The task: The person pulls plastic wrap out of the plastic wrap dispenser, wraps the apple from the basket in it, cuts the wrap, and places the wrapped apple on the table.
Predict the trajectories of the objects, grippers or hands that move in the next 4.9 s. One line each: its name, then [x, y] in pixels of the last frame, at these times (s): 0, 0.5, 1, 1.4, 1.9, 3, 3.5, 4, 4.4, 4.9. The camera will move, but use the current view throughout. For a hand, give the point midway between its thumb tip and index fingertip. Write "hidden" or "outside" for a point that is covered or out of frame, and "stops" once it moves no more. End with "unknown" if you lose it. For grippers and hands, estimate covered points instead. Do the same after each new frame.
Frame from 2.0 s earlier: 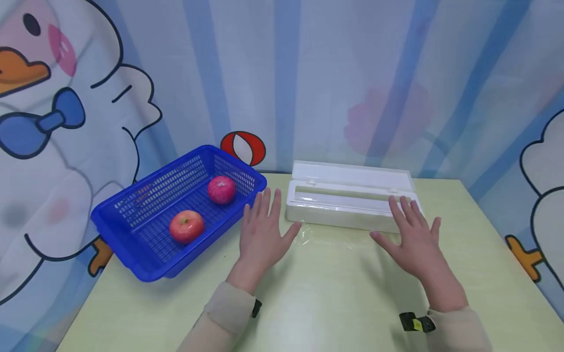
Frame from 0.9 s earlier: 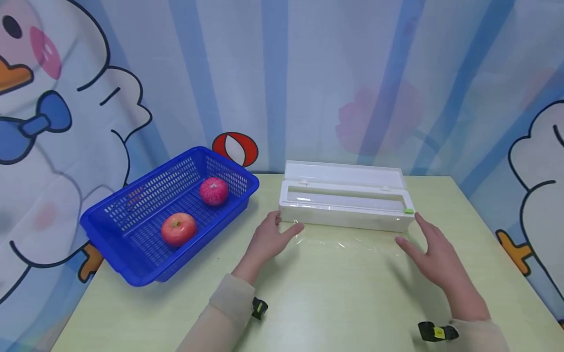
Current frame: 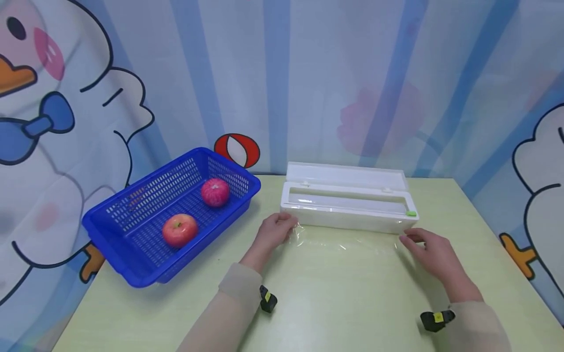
clear plastic wrap sheet: [347, 237] [348, 234] [349, 229] [352, 223] [353, 206] [355, 189] [357, 182] [358, 177] [362, 171] [368, 164]
left hand: [292, 214] [294, 217] [294, 215] [296, 207] [298, 190] [299, 171] [299, 163] [300, 156] [301, 151] [302, 144]
right hand: [393, 231] [390, 230] [397, 222] [401, 213] [401, 195] [404, 178] [408, 172] [414, 167] [419, 162] [425, 155]

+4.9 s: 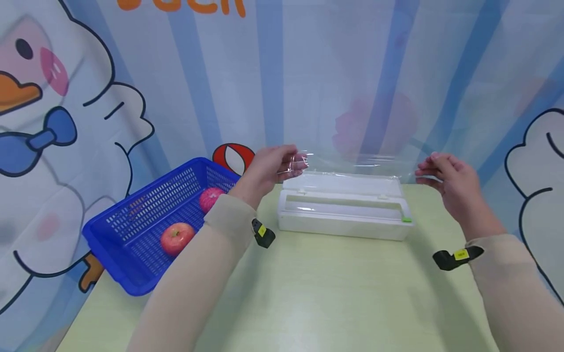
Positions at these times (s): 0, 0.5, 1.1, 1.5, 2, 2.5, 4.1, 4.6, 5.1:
clear plastic wrap sheet: [360, 170] [361, 163] [364, 158] [366, 155] [366, 156] [367, 179] [347, 277] [347, 274] [346, 279]
left hand: [297, 152] [297, 143] [295, 135] [293, 133] [291, 134] [288, 154] [280, 306] [281, 314] [273, 298]
right hand: [416, 161] [421, 152] [430, 144] [433, 142] [436, 143] [443, 167] unknown

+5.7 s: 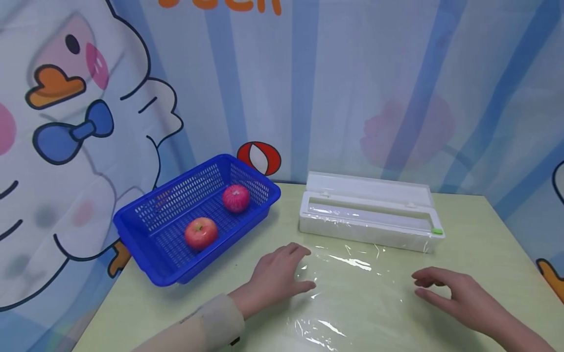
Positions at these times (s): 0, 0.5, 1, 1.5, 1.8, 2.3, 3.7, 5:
pink striped apple: [236, 198] [236, 198] [236, 198] [236, 198] [236, 198] [235, 198] [231, 186] [275, 193]
left hand: [309, 261] [301, 241] [259, 210] [226, 196] [230, 191] [238, 191] [235, 185] [279, 194]
right hand: [402, 277] [383, 266] [372, 266] [368, 268] [367, 272] unknown

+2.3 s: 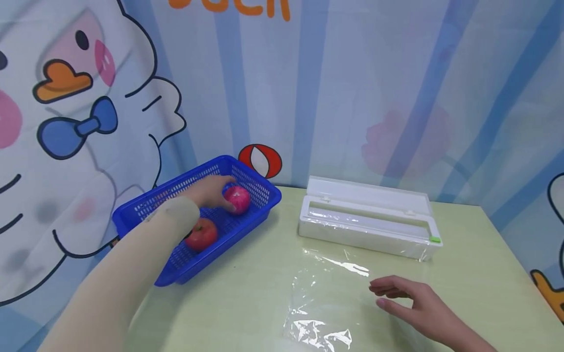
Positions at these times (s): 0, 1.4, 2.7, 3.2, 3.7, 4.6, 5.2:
pink striped apple: [236, 199] [232, 188] [277, 196] [312, 227] [337, 249] [352, 262] [358, 266]
left hand: [239, 192] [235, 187] [281, 197] [313, 224] [335, 246] [347, 257] [352, 258]

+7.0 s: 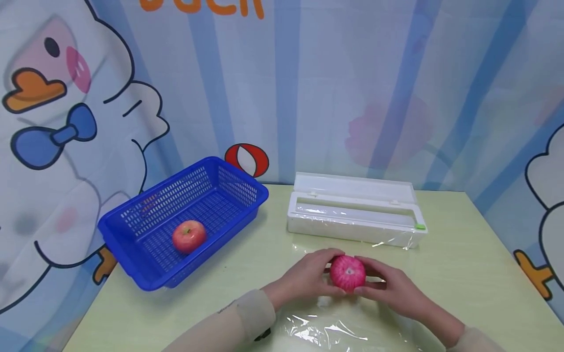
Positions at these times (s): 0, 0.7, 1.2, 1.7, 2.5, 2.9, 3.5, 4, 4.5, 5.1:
clear plastic wrap sheet: [352, 300] [352, 300] [352, 300] [352, 300] [352, 300] [352, 300] [347, 297] [346, 295] [345, 292] [345, 287]
left hand: [340, 265] [337, 267] [337, 267] [332, 269] [295, 296] [287, 314] [282, 317] [276, 318] [277, 319] [279, 305]
right hand: [348, 267] [345, 267] [347, 268] [352, 268] [377, 285] [371, 332] outside [370, 347] [373, 337] [379, 334]

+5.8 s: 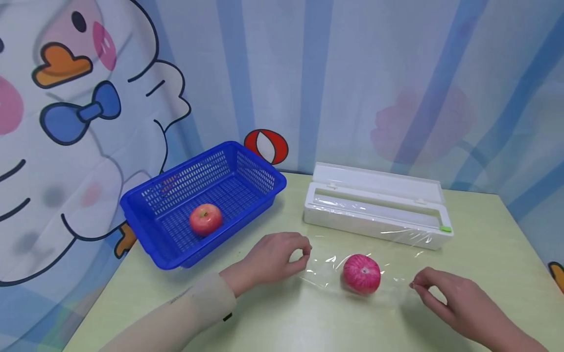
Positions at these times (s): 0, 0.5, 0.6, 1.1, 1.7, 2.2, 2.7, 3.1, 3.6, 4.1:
pink striped apple: [361, 274] [361, 274] [361, 274] [361, 274] [363, 273] [364, 270] [367, 265] [368, 263] [369, 258] [368, 252]
clear plastic wrap sheet: [361, 274] [362, 271] [361, 271] [365, 271] [368, 269] [370, 265] [371, 259] [372, 256] [373, 253] [373, 248]
left hand: [305, 251] [307, 240] [306, 240] [329, 246] [348, 270] [352, 264] [355, 258] [357, 255] [357, 252] [358, 248]
right hand: [403, 281] [402, 270] [402, 270] [403, 267] [370, 274] [370, 267] [368, 262] [367, 261] [366, 255] [364, 252]

